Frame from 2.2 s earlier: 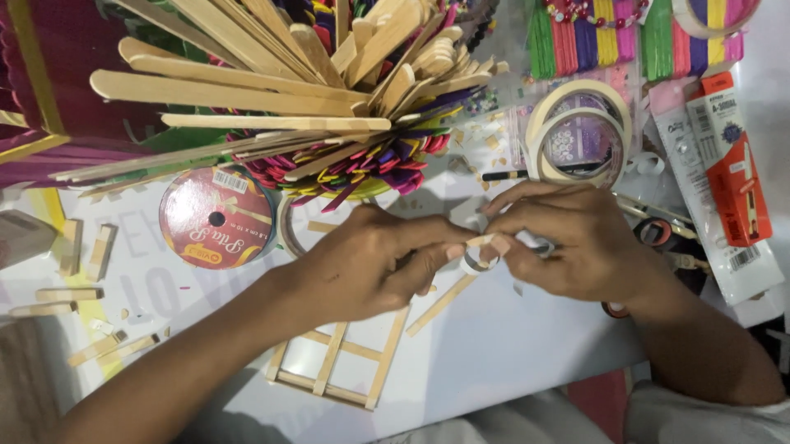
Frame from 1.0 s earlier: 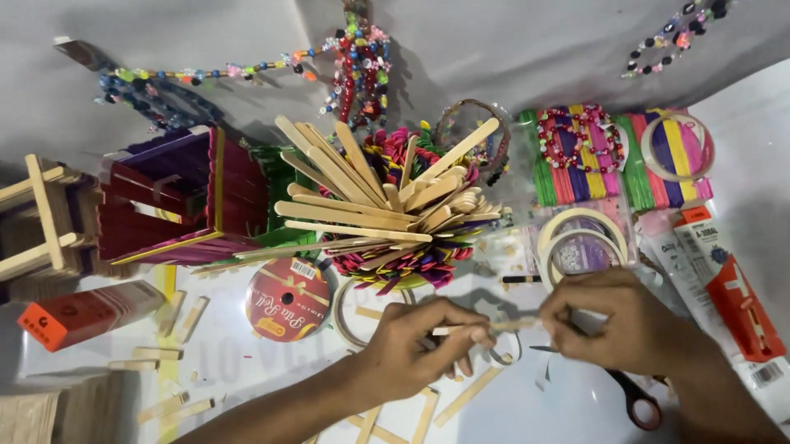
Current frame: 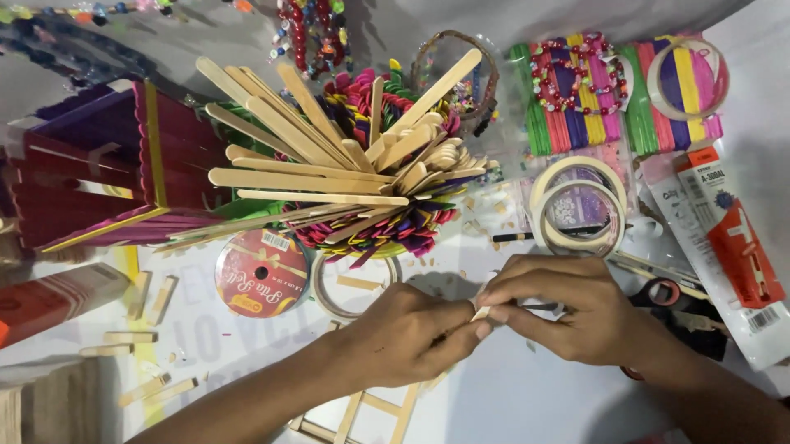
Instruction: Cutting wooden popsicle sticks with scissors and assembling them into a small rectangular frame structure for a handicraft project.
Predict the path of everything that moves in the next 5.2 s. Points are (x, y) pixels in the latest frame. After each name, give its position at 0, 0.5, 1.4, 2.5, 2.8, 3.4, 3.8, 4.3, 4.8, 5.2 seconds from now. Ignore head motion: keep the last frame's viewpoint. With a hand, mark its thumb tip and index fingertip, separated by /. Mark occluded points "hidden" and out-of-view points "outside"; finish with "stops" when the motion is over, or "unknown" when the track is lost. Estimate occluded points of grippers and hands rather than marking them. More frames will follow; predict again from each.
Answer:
wooden popsicle stick with taped ends: (469, 321) (468, 319) (467, 314) (468, 319) (469, 319) (470, 322) (469, 322) (478, 324) (477, 329) (481, 338)
left hand: (481, 327)/(463, 334) (474, 319)/(436, 339) (473, 316)/(447, 335) (474, 319)/(439, 338) (473, 320)/(441, 336) (483, 315)/(444, 332) (483, 319)/(441, 335) (484, 333)/(495, 310) (486, 326)/(495, 330) (492, 339)/(500, 344)
right hand: (490, 311)/(484, 299) (485, 301)/(482, 290) (492, 296)/(490, 290) (486, 305)/(485, 296) (484, 300)/(482, 295) (484, 300)/(488, 293) (479, 309)/(485, 302) (498, 308)/(508, 290) (495, 310)/(498, 280) (499, 313)/(497, 287)

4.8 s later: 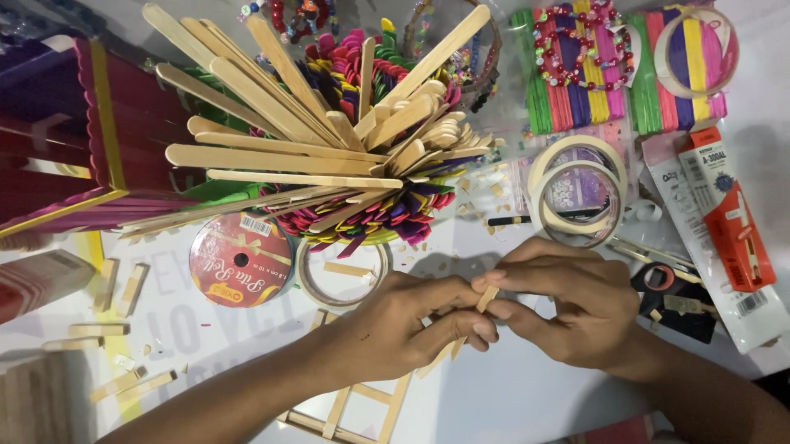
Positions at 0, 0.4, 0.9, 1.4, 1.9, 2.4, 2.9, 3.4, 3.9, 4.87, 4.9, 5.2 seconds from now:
wooden popsicle stick with taped ends: (473, 321) (477, 331) (477, 328) (442, 282) (466, 312) (458, 325) (457, 329) stops
left hand: (482, 318)/(491, 321) (489, 332)/(496, 336) (492, 332)/(500, 327) (434, 289)/(455, 294) (473, 311)/(476, 319) (457, 326)/(427, 340) (462, 331)/(426, 345) (461, 329)/(427, 350) (451, 328)/(431, 343) (453, 324)/(424, 339) (453, 325)/(425, 339) (452, 335)/(431, 347)
right hand: (492, 300)/(496, 270) (496, 305)/(495, 277) (499, 291)/(497, 283) (500, 316)/(501, 308) (490, 300)/(492, 270) (486, 294)/(479, 294) (502, 312)/(489, 301) (509, 309)/(482, 300) (480, 298)/(488, 296) (480, 295)/(521, 310) stops

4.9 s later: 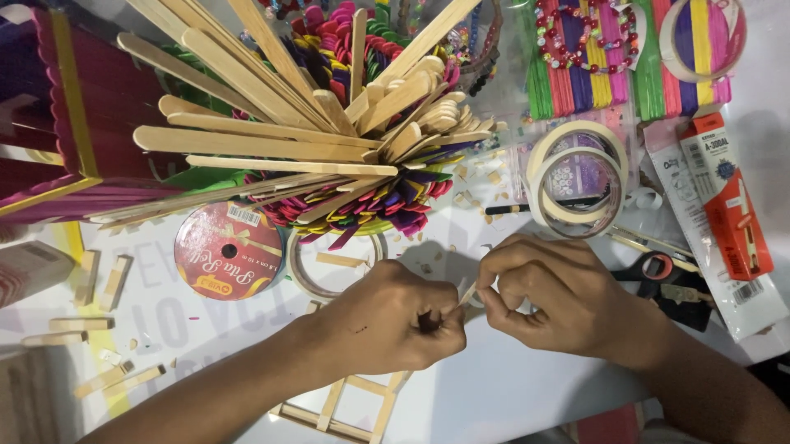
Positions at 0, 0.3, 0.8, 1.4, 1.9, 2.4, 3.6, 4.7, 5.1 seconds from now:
wooden popsicle stick with taped ends: (447, 318) (450, 322) (457, 322) (456, 314) (458, 324) (459, 321) (468, 314) (489, 334) (486, 337)
left hand: (450, 316)/(422, 331) (450, 326)/(428, 338) (460, 324)/(432, 337) (459, 315)/(428, 330) (462, 326)/(440, 340) (465, 323)/(442, 340) (476, 318)/(477, 304) (484, 334)/(494, 333) (486, 344)/(488, 336)
right hand: (479, 286)/(520, 301) (482, 281)/(516, 303) (496, 285)/(513, 308) (491, 298)/(540, 302) (490, 291)/(517, 301) (493, 298)/(519, 308) (492, 305)/(488, 274) (498, 320)/(511, 291) (494, 320)/(499, 292)

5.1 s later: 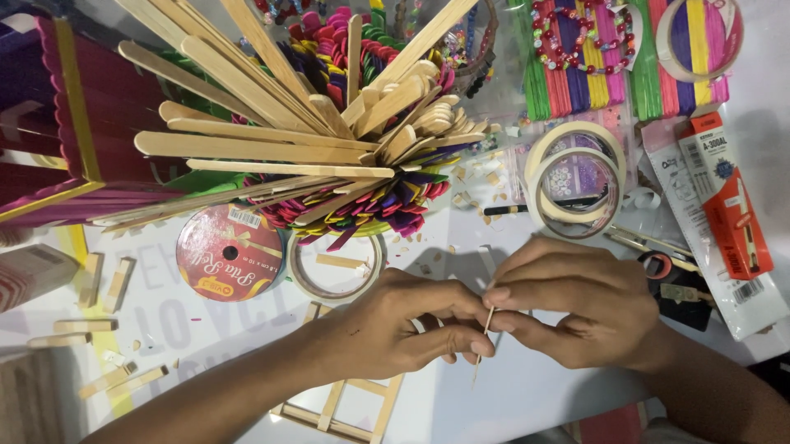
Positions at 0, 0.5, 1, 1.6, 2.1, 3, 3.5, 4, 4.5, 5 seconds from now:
left hand: (484, 346)/(487, 337) (482, 346)/(488, 326) (479, 338)/(485, 320) (478, 331)/(482, 320) (480, 332)/(485, 319) (479, 343)/(485, 340) stops
right hand: (492, 321)/(497, 293) (492, 328)/(504, 302) (502, 326)/(503, 304) (490, 324)/(509, 304) (494, 319)/(518, 306) (511, 316)/(578, 332) (513, 315)/(573, 329) (517, 325)/(567, 331) (515, 331)/(581, 336) (513, 321)/(589, 334)

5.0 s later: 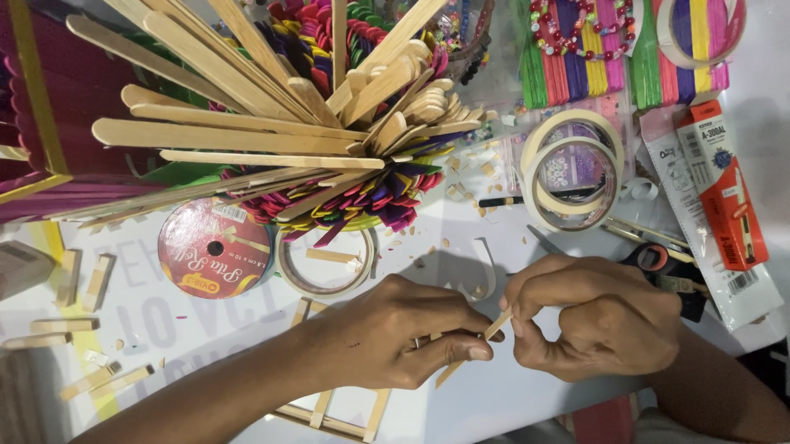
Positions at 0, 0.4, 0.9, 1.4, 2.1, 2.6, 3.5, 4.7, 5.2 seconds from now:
wooden popsicle stick with taped ends: (479, 340) (479, 341) (482, 344) (479, 355) (453, 294) (466, 336) (471, 351) (525, 304) (519, 311)
rectangular popsicle stick frame: (331, 377) (331, 377) (331, 377) (331, 377) (331, 377) (331, 377) (341, 408) (477, 301) (467, 286)
left hand: (483, 351)/(484, 337) (484, 353)/(484, 341) (484, 356)/(490, 339) (483, 351)/(494, 354) (458, 301)/(482, 294) (471, 356)/(494, 323) (295, 412)/(289, 382) (473, 318)/(474, 304) (481, 334)/(477, 312)
right hand: (510, 317)/(588, 331) (510, 317)/(586, 329) (511, 325)/(574, 339) (514, 331)/(573, 338) (532, 266)/(506, 257) (475, 346)/(459, 325) (530, 344)/(516, 336) (548, 306)/(540, 268) (528, 310)/(519, 273)

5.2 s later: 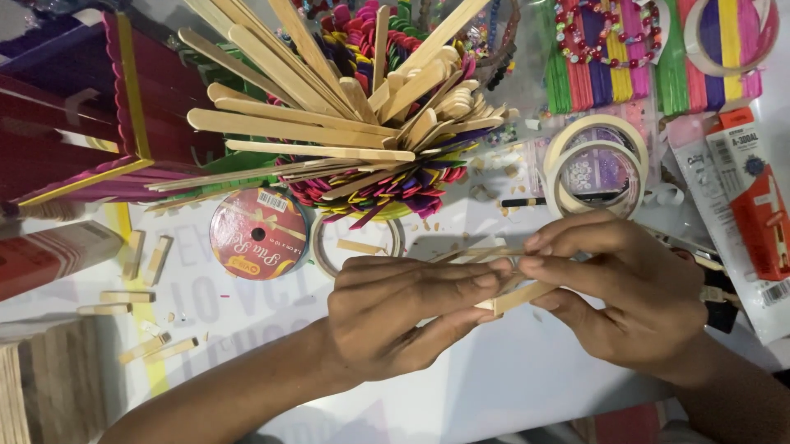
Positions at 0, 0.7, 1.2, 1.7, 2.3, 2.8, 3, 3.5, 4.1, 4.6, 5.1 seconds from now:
wooden popsicle stick with taped ends: (526, 294) (527, 294) (509, 254) (501, 228) (504, 234) (517, 231) (518, 235) (541, 247) (534, 256) (525, 231) (520, 197)
rectangular popsicle stick frame: (479, 271) (486, 276) (475, 291) (469, 284) (472, 291) (482, 290) (496, 299) (515, 315) (521, 330) (520, 326) (522, 306)
left hand: (489, 311)/(485, 288) (485, 308)/(499, 304) (455, 269)/(448, 239) (418, 237)/(410, 206) (422, 249)/(411, 213) (445, 252)/(427, 212) (469, 274)/(470, 226) (457, 311)/(462, 245) (450, 302)/(454, 261) (451, 281)/(457, 229) outside/(451, 176)
right hand: (536, 297)/(528, 261) (531, 298)/(530, 261) (539, 283)/(569, 254) (585, 253)/(593, 225) (594, 254)/(593, 232) (579, 264)/(587, 237) (584, 260)/(591, 228) (608, 265)/(617, 233) (614, 266)/(614, 239) (604, 244)/(598, 213) (601, 219)/(592, 202)

